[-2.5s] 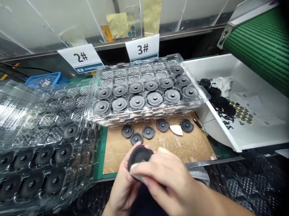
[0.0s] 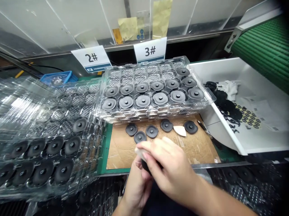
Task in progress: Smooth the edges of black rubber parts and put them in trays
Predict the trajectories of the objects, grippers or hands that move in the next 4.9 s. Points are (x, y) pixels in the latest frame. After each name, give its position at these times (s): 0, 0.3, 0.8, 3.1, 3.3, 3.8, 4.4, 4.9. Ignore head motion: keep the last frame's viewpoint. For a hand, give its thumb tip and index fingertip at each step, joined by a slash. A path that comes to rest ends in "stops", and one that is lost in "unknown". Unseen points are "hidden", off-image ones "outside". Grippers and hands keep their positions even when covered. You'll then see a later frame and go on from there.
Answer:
black rubber disc: (146, 164) (148, 161) (143, 157) (168, 75) stops
black rubber disc: hidden hidden hidden outside outside hidden hidden (174, 170)
white wedge sponge: (140, 154) (166, 168) (164, 148) stops
left hand: (144, 165)/(146, 144) (138, 170)/(144, 144) (126, 161)/(137, 140) unknown
right hand: (149, 161)/(139, 154) (169, 168)/(159, 164) (167, 146)/(163, 139) (184, 142)/(184, 152) (184, 140)/(186, 151) (285, 22)/outside (180, 131)/(177, 133) (173, 152)/(160, 159)

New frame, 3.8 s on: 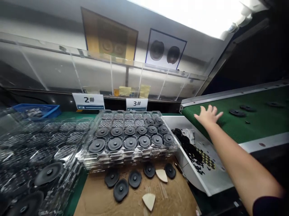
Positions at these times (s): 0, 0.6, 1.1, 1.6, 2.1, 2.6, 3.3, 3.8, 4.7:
black rubber disc: hidden hidden outside outside outside outside outside outside (121, 204)
right hand: (195, 111)/(198, 107) (161, 170)/(160, 173) (158, 198)/(146, 215) (148, 196)/(139, 212) (154, 196)/(145, 213) (164, 195)/(154, 207) (164, 193)/(152, 207) (158, 197)/(145, 210) (145, 205)/(143, 199)

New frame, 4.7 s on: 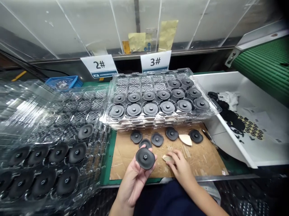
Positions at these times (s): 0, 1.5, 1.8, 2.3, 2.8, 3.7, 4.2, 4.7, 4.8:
black rubber disc: (145, 158) hidden (179, 190) (167, 173) (165, 175) (165, 169) (168, 176) (168, 180) (170, 178)
white wedge sponge: (168, 159) hidden (172, 161) (173, 150) (171, 158) (170, 161) (169, 163) (164, 165) (163, 166)
right hand: (168, 160)/(165, 155) (183, 167)/(172, 166) (177, 161)/(170, 154) (176, 152)/(172, 146) (186, 165)/(171, 164) (174, 166)/(169, 165) (176, 166)/(164, 164) (180, 175)/(164, 175) (176, 167)/(164, 167)

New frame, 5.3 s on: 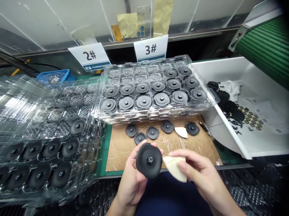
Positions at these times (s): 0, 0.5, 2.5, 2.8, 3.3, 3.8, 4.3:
black rubber disc: (149, 160) (152, 162) (163, 182) (158, 175) (155, 163) (153, 156) (149, 166)
white wedge sponge: (175, 167) (160, 159) hidden (171, 151) (171, 153) (175, 146) (155, 187)
left hand: (146, 178)/(147, 143) (152, 184)/(144, 145) (162, 187)/(165, 162) (150, 182)/(160, 152) (145, 165)/(156, 148) (148, 162)/(150, 144) (152, 171)/(149, 146)
right hand: (176, 163)/(168, 157) (170, 166)/(158, 159) (168, 171)/(154, 171) (174, 149)/(167, 145) (173, 157)/(168, 148) (173, 151)/(167, 142) (158, 179)/(146, 174)

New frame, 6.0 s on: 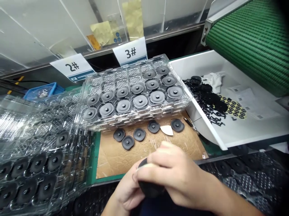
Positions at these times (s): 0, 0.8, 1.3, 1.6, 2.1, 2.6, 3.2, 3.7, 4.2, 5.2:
black rubber disc: hidden (133, 166) (133, 176) (130, 175) (125, 172) (125, 165) (130, 169) (126, 182) (124, 160) hidden
white wedge sponge: hidden (138, 179) (137, 155) (127, 162) (129, 172) (130, 182) (135, 157) (156, 157) (118, 165) (119, 174)
right hand: (156, 180)/(143, 182) (135, 177)/(123, 172) (137, 180)/(125, 170) (119, 186)/(109, 179) (151, 157)/(147, 156) (124, 180)/(112, 179) (139, 165)/(127, 163) (155, 155)/(149, 152) (125, 179)/(110, 168) (119, 173)/(110, 175)

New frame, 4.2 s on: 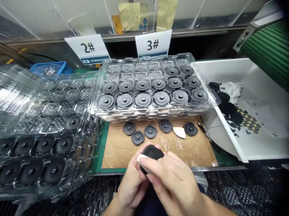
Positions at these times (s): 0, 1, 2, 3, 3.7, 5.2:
black rubber disc: (151, 157) hidden (169, 171) (208, 211) (204, 213) outside
white wedge sponge: (143, 161) (144, 171) (164, 148) stops
right hand: (161, 178)/(148, 165) (155, 171)/(143, 171) (184, 161)/(180, 159) outside/(217, 213) outside outside

